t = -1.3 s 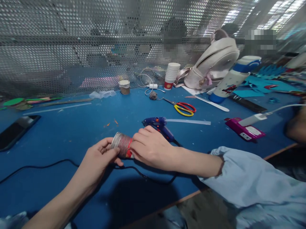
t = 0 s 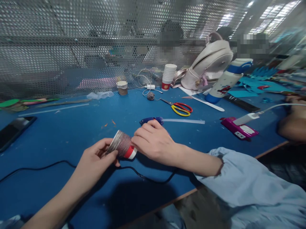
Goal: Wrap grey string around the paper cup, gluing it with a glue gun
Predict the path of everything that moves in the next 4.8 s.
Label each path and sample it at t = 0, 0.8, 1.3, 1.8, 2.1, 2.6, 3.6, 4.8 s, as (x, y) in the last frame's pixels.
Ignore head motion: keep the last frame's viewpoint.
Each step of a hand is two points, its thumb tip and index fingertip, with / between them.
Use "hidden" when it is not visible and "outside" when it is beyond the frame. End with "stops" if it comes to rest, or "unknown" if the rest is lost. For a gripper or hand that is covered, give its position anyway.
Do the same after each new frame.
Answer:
string-wrapped red paper cup: (123, 146) (123, 145) (125, 146) (125, 146) (124, 146) (124, 147) (123, 147) (104, 119)
left hand: (120, 150)/(121, 146) (120, 152)/(121, 149) (120, 153)/(122, 150) (119, 155)/(123, 152) (118, 155)/(124, 151) (118, 157)/(125, 153) (116, 153)/(118, 154) (103, 123)/(109, 119)
right hand: (134, 141)/(135, 142) (133, 144)/(134, 144) (136, 144)/(140, 148) (137, 145)/(140, 149) (137, 146)/(141, 150) (137, 147)/(140, 150) (132, 145)/(134, 144) (233, 117)/(241, 133)

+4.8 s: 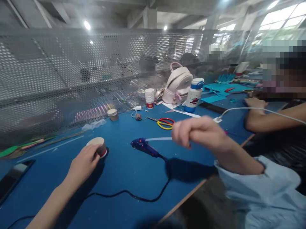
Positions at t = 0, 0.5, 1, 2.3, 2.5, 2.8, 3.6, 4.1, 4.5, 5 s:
string-wrapped red paper cup: (99, 147) (100, 145) (90, 143) (93, 135) stops
ball of grey string: (138, 117) (139, 116) (144, 112) (128, 133) (131, 136) (131, 134) (125, 131) (130, 128) (146, 124) (140, 121)
left hand: (98, 152)/(103, 146) (99, 149)/(103, 144) (89, 149)/(89, 141) (126, 125)/(129, 126) (132, 130)/(133, 128) (132, 128)/(133, 130) (114, 108)/(117, 109) (89, 102)/(94, 101) unknown
right hand: (179, 134)/(184, 144) (139, 119)/(139, 115) (141, 116)/(141, 113) (145, 98)/(150, 98) unknown

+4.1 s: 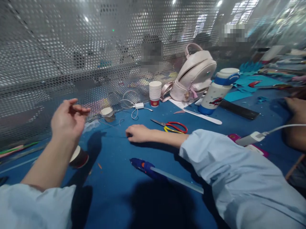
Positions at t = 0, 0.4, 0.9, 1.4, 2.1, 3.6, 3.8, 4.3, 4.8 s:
ball of grey string: (129, 135) (149, 129) (142, 127) (145, 125) (149, 125) (143, 124) stops
red and yellow scissors: (172, 127) (172, 127) (172, 127) (172, 127) (172, 127) (158, 138) (155, 137) (154, 136) (159, 132)
right hand: (130, 140)/(129, 139) (149, 133)/(148, 130) (142, 132)/(138, 126) (148, 129)/(141, 124) (154, 124)/(149, 117) (152, 126)/(154, 141) (149, 124)/(152, 140) (148, 125)/(150, 139) (150, 135)/(155, 132)

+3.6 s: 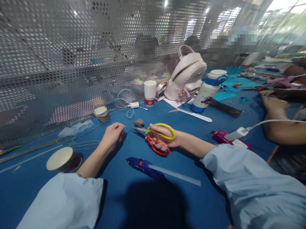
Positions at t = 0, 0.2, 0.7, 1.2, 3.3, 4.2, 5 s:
ball of grey string: (139, 123) (139, 123) (139, 123) (139, 123) (139, 123) (145, 120) (144, 123)
red and yellow scissors: (155, 136) (152, 135) (151, 134) (156, 131) (156, 112) (151, 120) (147, 122)
left hand: (126, 125)/(124, 129) (127, 127)/(125, 129) (130, 129)/(128, 132) (114, 133)/(115, 132) (74, 120)/(70, 114) (95, 130)/(95, 132) (144, 131)/(142, 127)
right hand: (148, 124)/(150, 139) (145, 123)/(148, 138) (144, 124)/(146, 138) (146, 134)/(151, 130) (154, 115)/(151, 107) (148, 123)/(144, 116) (139, 128)/(138, 120)

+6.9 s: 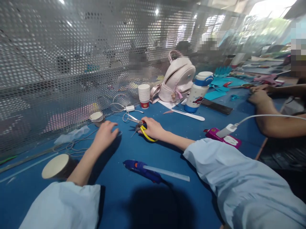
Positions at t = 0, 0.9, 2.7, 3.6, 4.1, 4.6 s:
red and yellow scissors: (144, 130) (146, 122) (154, 106) (167, 134) (165, 138) (158, 136)
left hand: (119, 130)/(119, 127) (135, 123)/(134, 128) (41, 127)/(30, 128) (136, 135)/(136, 130) (129, 128)/(128, 131) (129, 136)/(129, 138)
right hand: (139, 133)/(141, 123) (140, 126)/(138, 115) (151, 108)/(151, 101) (159, 130)/(160, 133) (156, 125)/(158, 141) (149, 122)/(152, 136)

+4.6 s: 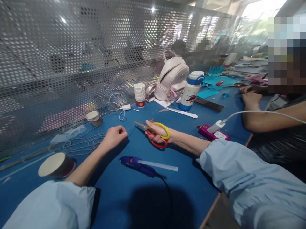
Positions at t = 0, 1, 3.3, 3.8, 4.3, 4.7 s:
ball of grey string: (152, 121) (150, 123) (133, 117) (144, 117) (140, 123) (138, 121)
red and yellow scissors: (153, 133) (157, 121) (139, 119) (146, 116) (143, 120) (131, 121)
left hand: (125, 135)/(125, 136) (101, 130)/(102, 128) unknown
right hand: (145, 120)/(148, 133) (146, 120)/(152, 121) (140, 121)/(135, 112) (147, 119)/(143, 110) (138, 123)/(136, 116) (126, 127)/(123, 117)

